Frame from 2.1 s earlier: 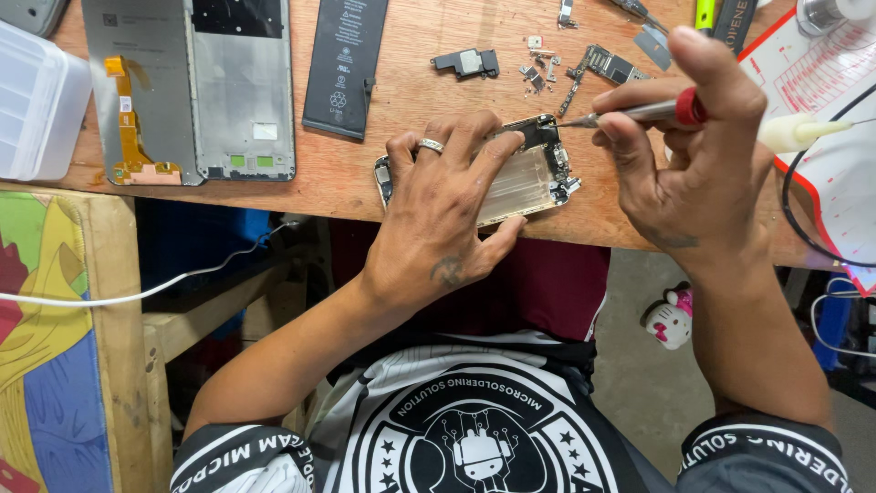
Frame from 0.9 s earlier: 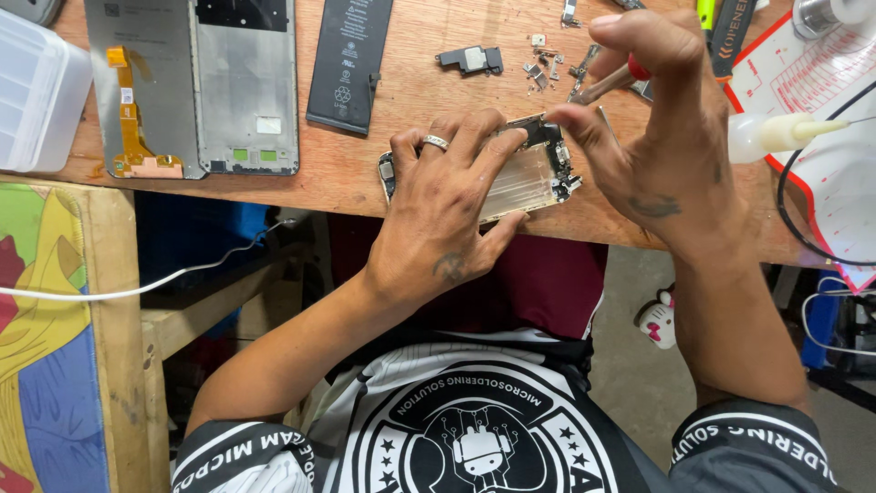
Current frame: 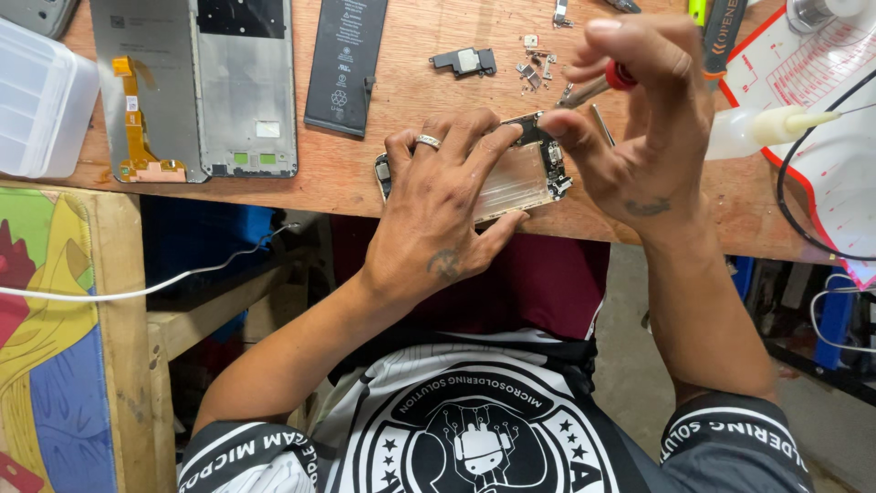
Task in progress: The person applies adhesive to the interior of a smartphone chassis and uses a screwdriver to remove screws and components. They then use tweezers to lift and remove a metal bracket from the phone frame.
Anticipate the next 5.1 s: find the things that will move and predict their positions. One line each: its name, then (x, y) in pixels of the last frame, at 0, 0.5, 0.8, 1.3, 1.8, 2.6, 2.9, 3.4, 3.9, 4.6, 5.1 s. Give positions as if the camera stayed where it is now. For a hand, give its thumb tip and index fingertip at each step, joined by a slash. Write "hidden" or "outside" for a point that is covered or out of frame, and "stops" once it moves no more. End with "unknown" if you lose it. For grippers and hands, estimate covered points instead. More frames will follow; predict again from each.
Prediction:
red-capped precision screwdriver: (591, 89) (597, 88) (599, 85) (603, 84) (664, 88) (580, 77) (570, 78) (607, 79) stops
black charging port flex cable assembly: (549, 152) (549, 152) (549, 152) (544, 146) (546, 148) (497, 77) stops
left hand: (517, 221)/(516, 126) (520, 202)/(513, 126) (519, 163)/(519, 112) (521, 147)/(518, 128) (530, 147)/(525, 123) (480, 88)/(451, 59) (531, 225)/(510, 127) (526, 227)/(510, 136) (529, 230)/(507, 137) (528, 223)/(509, 137) (527, 220)/(511, 136)
right hand: (553, 118)/(603, 36) (561, 99)/(608, 18) (565, 111)/(621, 29) (568, 97)/(632, 33) (635, 96)/(764, 34) (589, 90)/(591, 54) (582, 90)/(576, 60) unknown

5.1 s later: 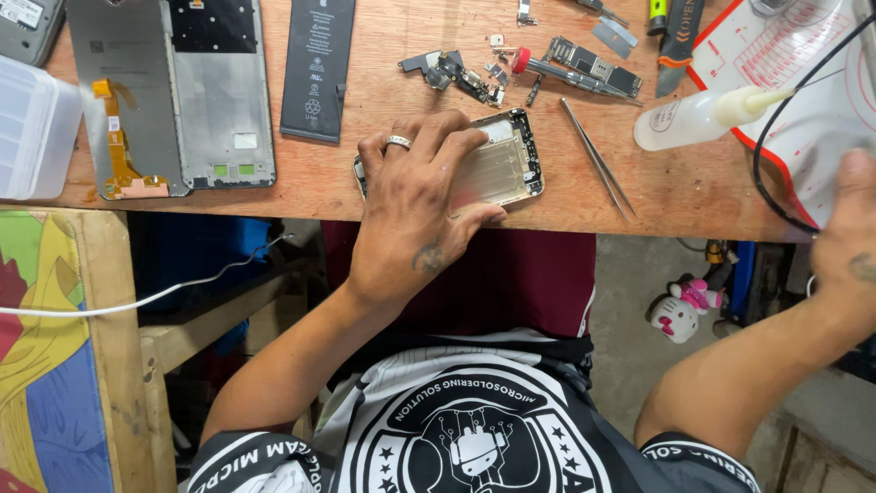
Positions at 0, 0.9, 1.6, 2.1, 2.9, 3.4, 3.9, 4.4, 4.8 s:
right hand: (829, 169)/(846, 168) (866, 181)/outside (859, 136)/(851, 152) (833, 111)/(848, 83) (842, 99)/(849, 79) (843, 114)/(848, 83) (767, 207)/(798, 188) (508, 138)/(501, 111) (599, 173)/(607, 160)

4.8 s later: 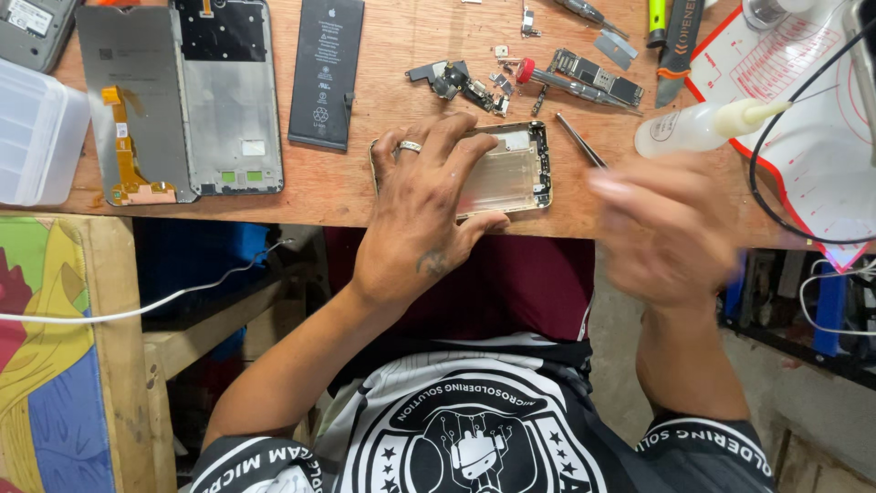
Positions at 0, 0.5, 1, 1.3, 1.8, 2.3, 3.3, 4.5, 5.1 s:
gold smartphone chassis: (464, 173) (465, 169) (465, 169) (465, 170) (464, 173) (472, 190) stops
metal tweezers: (582, 142) (582, 142) (582, 142) (582, 142) (582, 142) (582, 142) (582, 142) (583, 158) (633, 210)
left hand: (508, 224)/(494, 137) (509, 221)/(489, 139) (512, 221)/(489, 138) (510, 229)/(492, 131) (492, 234)/(467, 122) (483, 176)/(468, 104) (442, 258)/(408, 154) (491, 264)/(453, 155) (504, 237)/(484, 147)
right hand: (602, 177)/(610, 164) (811, 142)/(824, 132) (826, 144)/(838, 135) (717, 187)/(728, 180) (513, 218)/(541, 108) (502, 232)/(504, 126) (547, 239)/(565, 180) (610, 190)/(613, 156) (603, 206)/(632, 202)

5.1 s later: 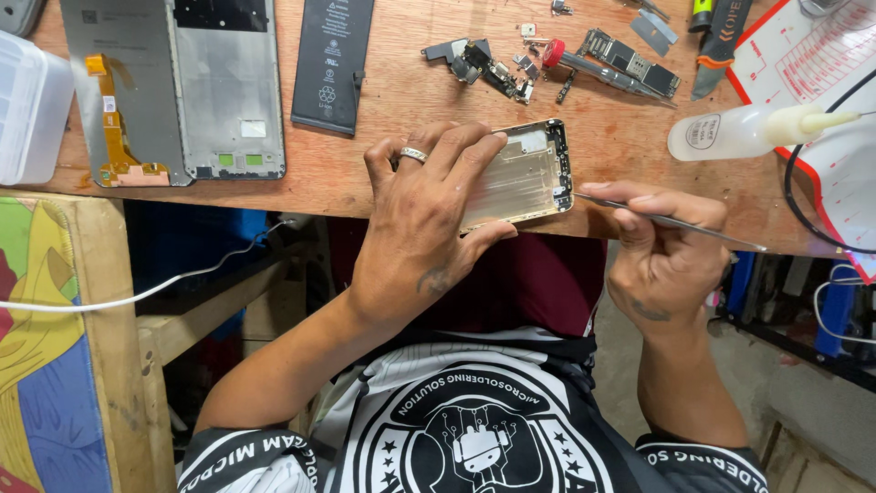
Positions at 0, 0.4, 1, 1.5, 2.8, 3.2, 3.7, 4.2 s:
metal tweezers: (671, 222) (662, 211) (665, 201) (671, 208) (624, 232) (614, 231) (593, 208) (637, 199)
black charging port flex cable assembly: (493, 71) (493, 71) (493, 71) (493, 71) (490, 69) (465, 66) (435, 62) (435, 62)
left hand: (514, 233)/(498, 137) (513, 233)/(496, 136) (516, 231)/(496, 138) (511, 232)/(494, 139) (546, 150)/(520, 142) (498, 65)/(523, 60) (451, 146)/(449, 126) (545, 196)/(547, 185)
right hand: (622, 204)/(653, 201) (614, 193)/(640, 194) (619, 189)/(644, 191) (620, 193)/(648, 190) (576, 199)/(596, 190) (571, 196)/(578, 191) (566, 191)/(567, 182) (595, 176)/(616, 176)

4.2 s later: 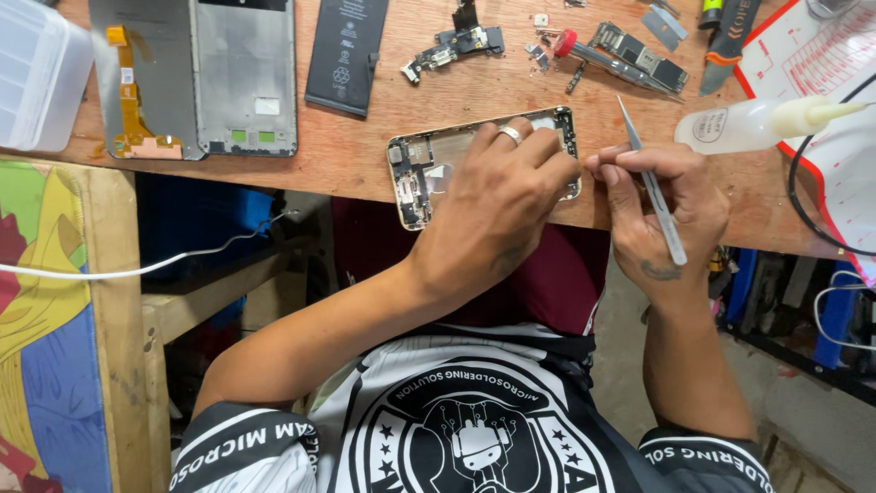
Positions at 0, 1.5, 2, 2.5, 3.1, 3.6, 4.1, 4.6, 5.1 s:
metal tweezers: (653, 183) (656, 190) (659, 190) (630, 167) (572, 189) (546, 231) (585, 208) (592, 194) (679, 212)
left hand: (557, 183)/(560, 172) (565, 178)/(572, 153) (528, 54)/(526, 58) (454, 226)/(402, 142) (420, 205)/(398, 113) (434, 192)/(399, 124) (447, 157)/(423, 160) (448, 139)/(438, 139) (513, 222)/(481, 93)
right hand: (608, 167)/(629, 167) (596, 173)/(623, 166) (597, 172)/(622, 162) (571, 176)/(579, 151) (494, 252)/(542, 174) (479, 282)/(514, 219) (524, 235)/(549, 195) (536, 223)/(558, 185) (601, 200)/(612, 170)

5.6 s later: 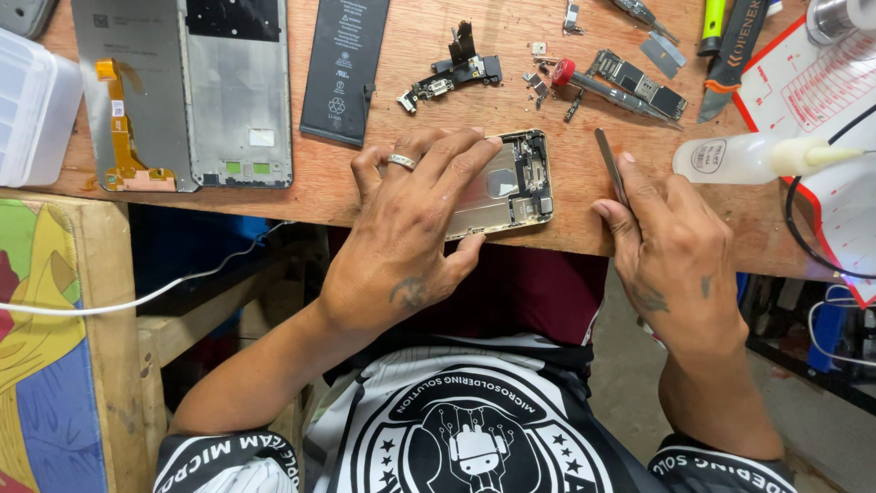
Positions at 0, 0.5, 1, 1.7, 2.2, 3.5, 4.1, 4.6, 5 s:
red-capped precision screwdriver: (610, 95) (610, 95) (676, 48) (607, 142) (591, 140) (581, 140) (637, 118) (615, 121) (603, 131)
metal tweezers: (615, 175) (611, 185) (606, 198) (606, 198) (606, 198) (606, 198) (606, 198) hidden hidden
left hand: (473, 241)/(492, 142) (488, 241)/(492, 140) (504, 243)/(497, 155) (505, 247)/(503, 162) (505, 244)/(504, 161) (508, 244)/(506, 163) (517, 224)/(506, 150) (533, 225)/(522, 135) (533, 241)/(522, 132)
right hand: (595, 206)/(623, 157) (611, 144)/(624, 104) (630, 101)/(681, 65) (569, 142)/(631, 91) (549, 147)/(615, 94) (563, 162)/(608, 86) (616, 122)/(691, 60) (593, 116)/(651, 65) (582, 131)/(632, 79)

